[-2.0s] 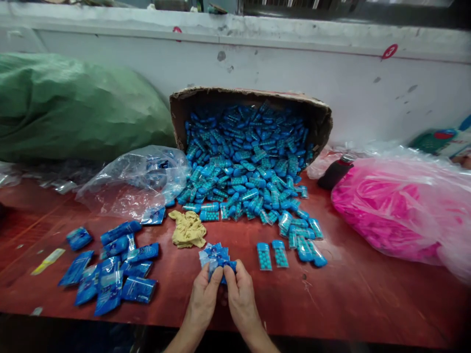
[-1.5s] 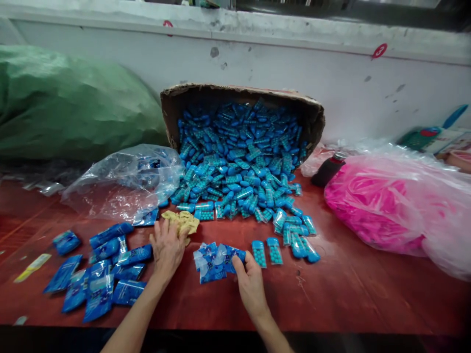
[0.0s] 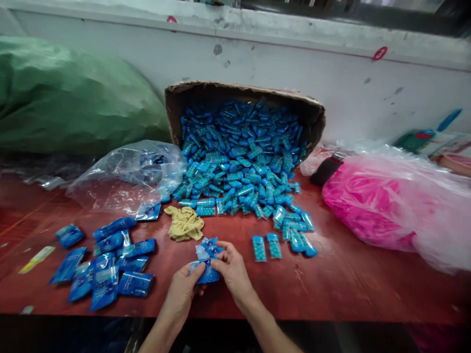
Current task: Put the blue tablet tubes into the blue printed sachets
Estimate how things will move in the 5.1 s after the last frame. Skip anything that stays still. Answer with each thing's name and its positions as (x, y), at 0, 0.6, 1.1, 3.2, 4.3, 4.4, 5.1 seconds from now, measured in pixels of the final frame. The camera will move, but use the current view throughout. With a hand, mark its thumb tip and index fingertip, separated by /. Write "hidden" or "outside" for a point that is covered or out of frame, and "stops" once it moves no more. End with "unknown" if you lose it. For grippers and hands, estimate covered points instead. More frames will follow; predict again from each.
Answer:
blue printed sachet: (206, 271) (209, 278) (209, 268) (217, 273) (148, 239) stops
blue tablet tube: (259, 248) (251, 255) (237, 257) (224, 291) hidden hidden hidden
left hand: (207, 262)/(206, 270) (206, 265)/(205, 279) (203, 259)/(205, 274) (217, 273)/(227, 261) (148, 260)/(134, 245) (178, 265)/(172, 250) (208, 265)/(201, 246)
right hand: (211, 260)/(214, 246) (254, 248)/(246, 239) (239, 253)/(241, 251) (225, 299)/(227, 250) (199, 243)/(203, 229) (194, 232)/(197, 225) (225, 255)/(223, 258)

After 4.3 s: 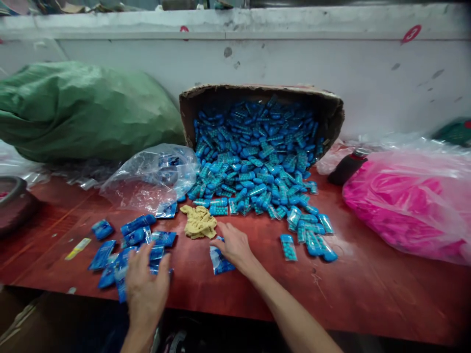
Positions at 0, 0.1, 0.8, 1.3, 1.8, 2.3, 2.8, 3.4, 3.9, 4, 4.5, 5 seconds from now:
blue tablet tube: (288, 247) (288, 247) (288, 247) (288, 247) (288, 247) (286, 243) (272, 241) (272, 241) (272, 241) (272, 241) (261, 242) (248, 241)
blue printed sachet: hidden hidden (228, 262) (229, 266) (231, 265) (232, 272) (236, 271) (237, 274) (241, 280) (242, 278) (238, 274) (228, 266)
left hand: (167, 254)/(155, 240) (194, 261)/(188, 246) (222, 263)/(215, 243) (232, 265)/(233, 267) (233, 260)/(230, 273) (231, 263)/(228, 276) (234, 265)/(233, 273) (235, 267)/(233, 281) (237, 272)/(238, 281) (235, 269)/(237, 280) (225, 264)/(228, 278) (222, 265)/(221, 273)
right hand: (213, 241)/(216, 227) (208, 230)/(211, 224) (239, 254)/(236, 256) (234, 263)/(232, 264) (238, 259)/(238, 272) (276, 246)/(282, 237) (252, 251)/(253, 236) (240, 258)/(235, 253) (241, 261)/(236, 259) (248, 253)/(244, 248) (266, 236)/(262, 231) (247, 248)/(248, 230)

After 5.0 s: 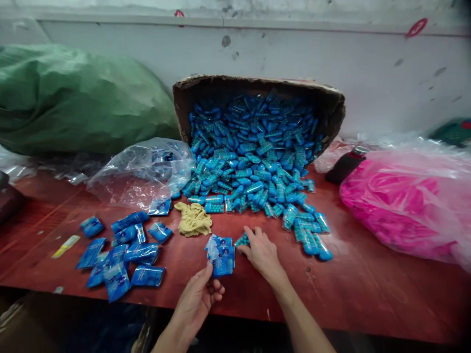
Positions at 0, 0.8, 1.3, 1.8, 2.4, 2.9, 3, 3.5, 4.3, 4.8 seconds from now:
blue tablet tube: (244, 240) (245, 260) (245, 265) (233, 273) (234, 285) (235, 279) (234, 277) hidden hidden hidden
blue printed sachet: (222, 266) (223, 261) (226, 266) (217, 265) (225, 272) (229, 272) (229, 270) (147, 250) (146, 246) (150, 247)
left hand: (216, 265)/(215, 273) (217, 263)/(218, 273) (216, 263)/(217, 272) (218, 258)/(219, 259) (223, 266)/(229, 261) (229, 268)/(232, 267) (227, 267)/(232, 264) (141, 265)/(149, 261) (177, 247)/(178, 238) (217, 254)/(216, 253)
right hand: (242, 247)/(244, 228) (246, 254)/(252, 253) (243, 259)/(249, 257) (233, 275)/(236, 267) (233, 289)/(234, 259) (234, 280)/(233, 255) (233, 284)/(231, 254) (226, 257)/(225, 248) (231, 251)/(228, 249) (225, 253)/(222, 254)

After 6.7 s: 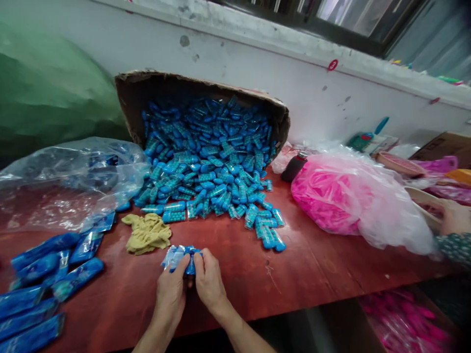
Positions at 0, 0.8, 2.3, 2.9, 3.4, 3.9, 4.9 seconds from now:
blue printed sachet: (190, 263) (184, 271) (180, 275) (181, 275) (170, 281) (184, 289) (184, 281)
blue tablet tube: hidden (257, 226) (206, 263) (205, 265) (191, 285) (194, 299) (193, 289)
left hand: (191, 255)/(187, 260) (182, 270)/(180, 283) (175, 273)/(175, 278) (175, 274)/(176, 280) (178, 272)/(178, 273) (182, 287)/(191, 276) (184, 276)/(189, 278)
right hand: (198, 255)/(194, 267) (254, 229)/(259, 222) (209, 259)/(213, 243) (206, 265)/(213, 250) (189, 298)/(195, 277) (194, 308)/(198, 261) (195, 293)/(194, 283)

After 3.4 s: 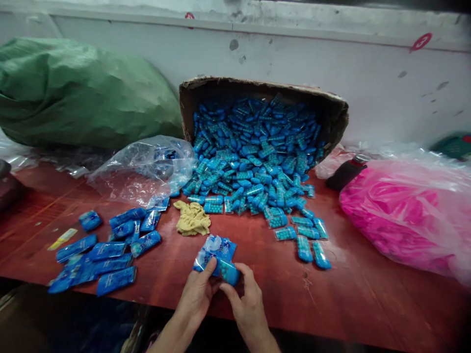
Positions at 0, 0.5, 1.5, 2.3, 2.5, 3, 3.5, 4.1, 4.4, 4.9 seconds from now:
blue printed sachet: (212, 264) (225, 274) (224, 268) (229, 273) (210, 267) (129, 241) stops
blue tablet tube: (228, 273) (232, 287) (231, 277) (234, 282) (218, 276) hidden hidden hidden hidden hidden
left hand: (218, 258)/(217, 259) (222, 272)/(229, 265) (223, 263)/(227, 266) (230, 269)/(238, 274) (214, 262)/(220, 264) (173, 265)/(167, 251) (217, 256)/(219, 259) (218, 254)/(218, 258) (219, 252)/(220, 251) (223, 254)/(223, 262)
right hand: (226, 284)/(232, 267) (232, 295)/(236, 252) (232, 282)/(232, 273) (230, 286)/(232, 260) (229, 287)/(228, 261) (227, 250)/(226, 247) (223, 258)/(225, 239) (221, 255)/(220, 260) (224, 253)/(221, 260) (228, 253)/(227, 267)

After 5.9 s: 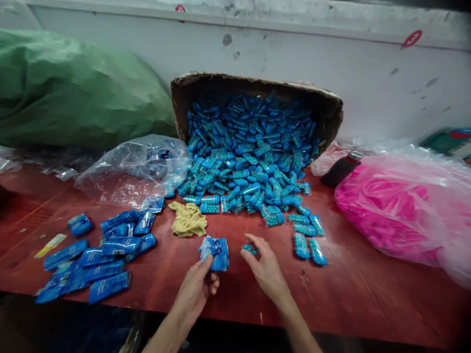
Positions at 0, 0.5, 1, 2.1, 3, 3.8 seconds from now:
blue tablet tube: (250, 250) (252, 247) (247, 252) (239, 268) (226, 275) (229, 282)
left hand: (215, 256)/(213, 266) (220, 261)/(220, 272) (215, 259)/(214, 273) (217, 257)/(216, 266) (219, 257)/(221, 258) (223, 269)/(230, 261)
right hand: (242, 252)/(241, 237) (232, 259)/(228, 244) (248, 257)/(247, 246) (234, 277)/(233, 261) (226, 284)/(227, 259) (219, 294)/(228, 249)

